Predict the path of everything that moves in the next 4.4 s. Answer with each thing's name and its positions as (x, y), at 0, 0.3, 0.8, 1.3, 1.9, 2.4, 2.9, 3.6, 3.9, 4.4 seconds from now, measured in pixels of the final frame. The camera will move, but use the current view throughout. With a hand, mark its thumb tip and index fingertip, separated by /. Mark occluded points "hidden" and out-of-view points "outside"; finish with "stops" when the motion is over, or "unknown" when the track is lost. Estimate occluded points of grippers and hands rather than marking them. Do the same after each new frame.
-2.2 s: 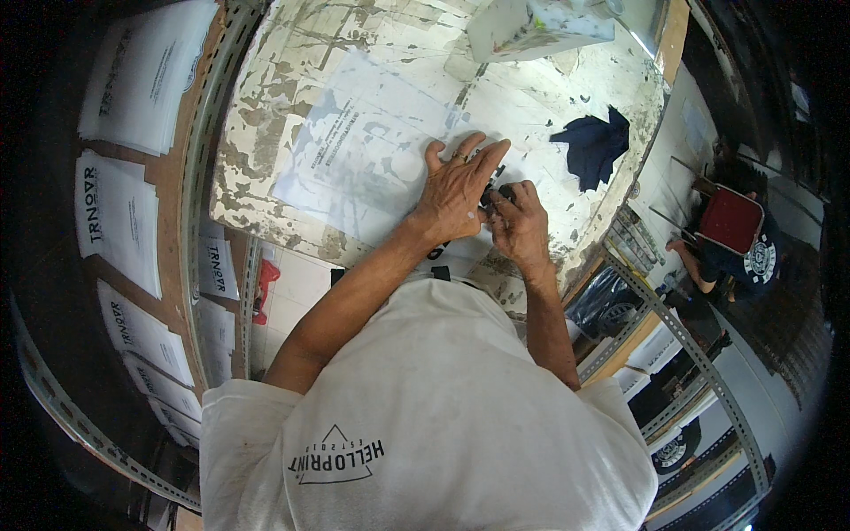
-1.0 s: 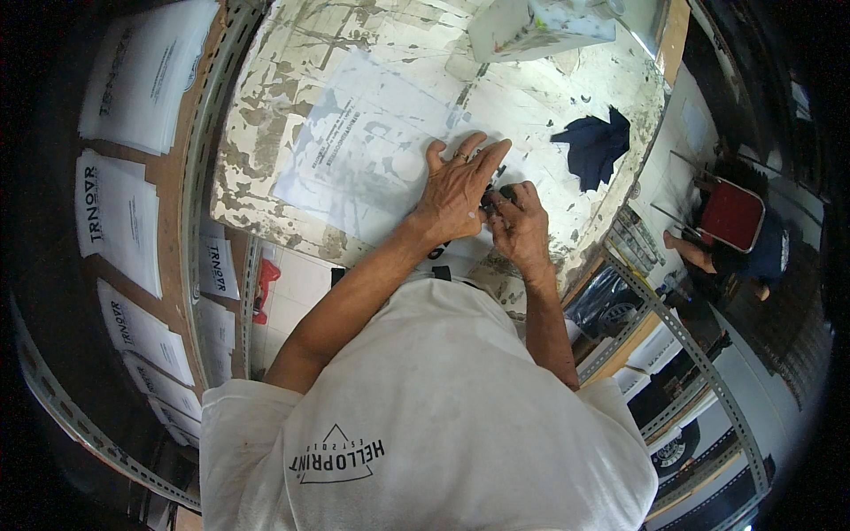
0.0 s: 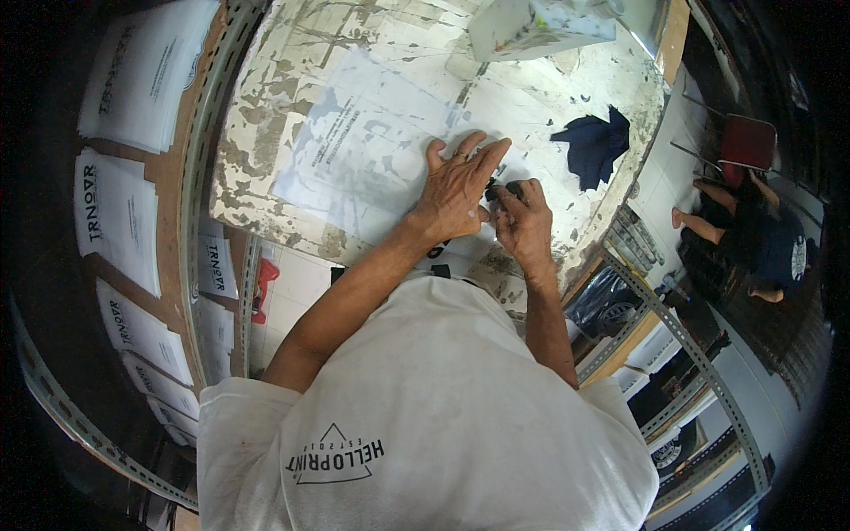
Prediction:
small dark wadded rag: (503, 191) (504, 192) (499, 198) (512, 186) (509, 186) (511, 196) (520, 182) (528, 163) (535, 155) (519, 175)
right hand: (500, 212)/(497, 190) (500, 211)/(497, 190) (498, 214)/(496, 192) (509, 205)/(507, 183) (504, 206)/(502, 184) (510, 211)/(508, 191) (516, 197)/(515, 176) (522, 180)/(522, 159) (527, 171)/(528, 152) (515, 187)/(515, 169)

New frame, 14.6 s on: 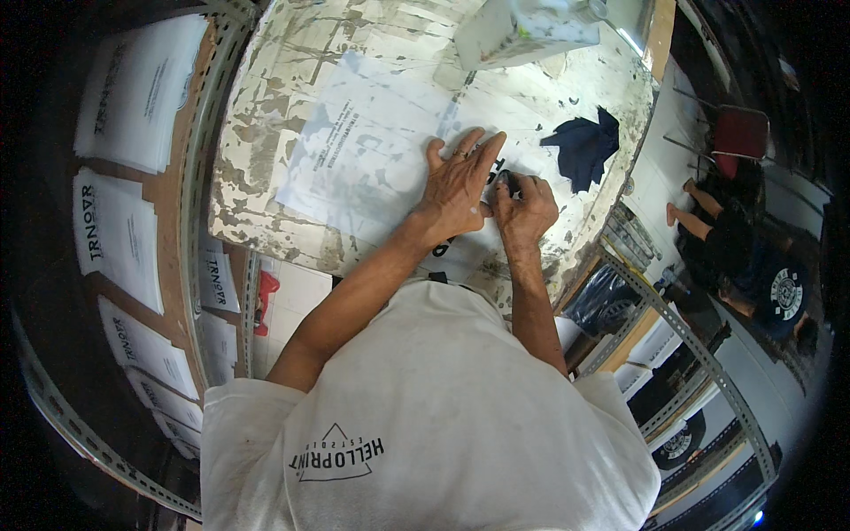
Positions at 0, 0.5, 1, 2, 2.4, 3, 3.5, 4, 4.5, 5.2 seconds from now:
small dark wadded rag: (509, 182) (515, 183) (505, 187) (517, 169) (515, 176) (520, 166) (547, 163) (523, 151) (522, 159) (524, 158)
right hand: (502, 182)/(513, 177) (507, 181)/(516, 176) (501, 186)/(511, 178) (510, 172)/(520, 163) (509, 177)/(518, 169) (513, 171)/(520, 161) (540, 165)/(548, 156) (517, 160)/(525, 145) (526, 172)/(519, 156) (533, 175)/(519, 156)

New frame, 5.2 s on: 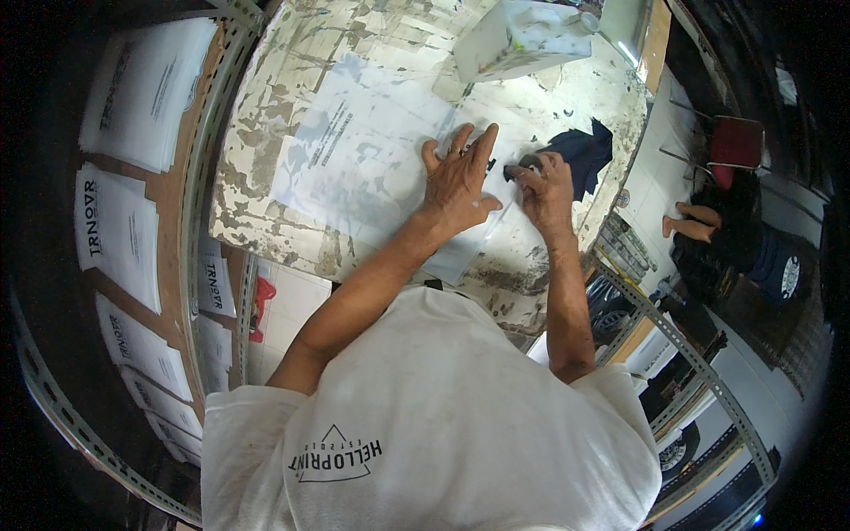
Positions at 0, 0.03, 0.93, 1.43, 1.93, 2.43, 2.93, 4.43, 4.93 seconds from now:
small dark wadded rag: (519, 169) (520, 168) (511, 163) (513, 168) (509, 160) (510, 171) (512, 159) (521, 158) (548, 161)
right hand: (528, 185)/(514, 167) (527, 185)/(513, 166) (517, 181)/(503, 162) (519, 184)/(505, 167) (517, 179)/(503, 160) (515, 185)/(502, 167) (515, 179)/(505, 158) (525, 176)/(514, 157) (548, 176)/(540, 160)

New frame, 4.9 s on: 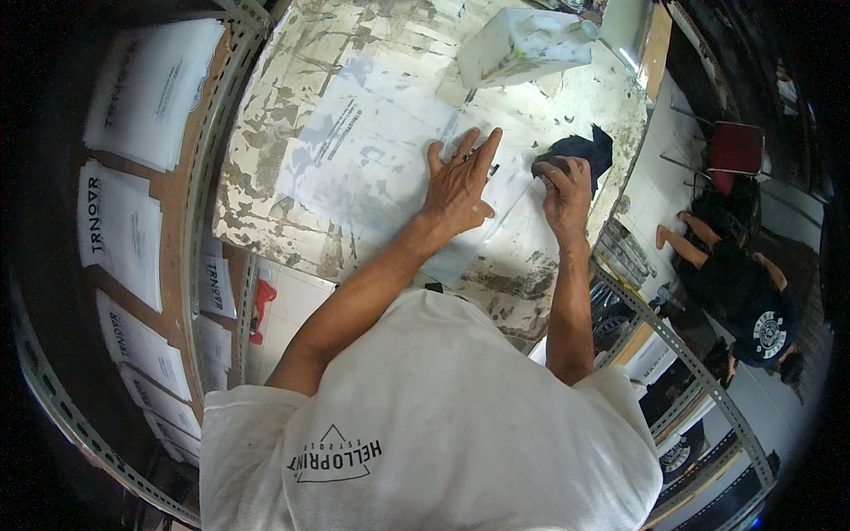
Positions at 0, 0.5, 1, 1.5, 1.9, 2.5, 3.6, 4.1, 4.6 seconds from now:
translucent printed plastic bag: (400, 169) (401, 153) (397, 125) (389, 128) stops
small dark wadded rag: (547, 166) (562, 184) (544, 186) (500, 181) (493, 172) (488, 176) (484, 179) (487, 185) (483, 175)
left hand: (488, 211)/(494, 132) (502, 204)/(492, 117) (461, 222)/(490, 133) (474, 211)/(468, 130) (475, 212)/(464, 127) (477, 210)/(465, 127) (470, 200)/(465, 127) stops
right hand: (547, 181)/(540, 165) (550, 190)/(556, 175) (532, 190)/(537, 178) (502, 191)/(505, 178) (491, 183)/(497, 169) (480, 181)/(491, 173) stops

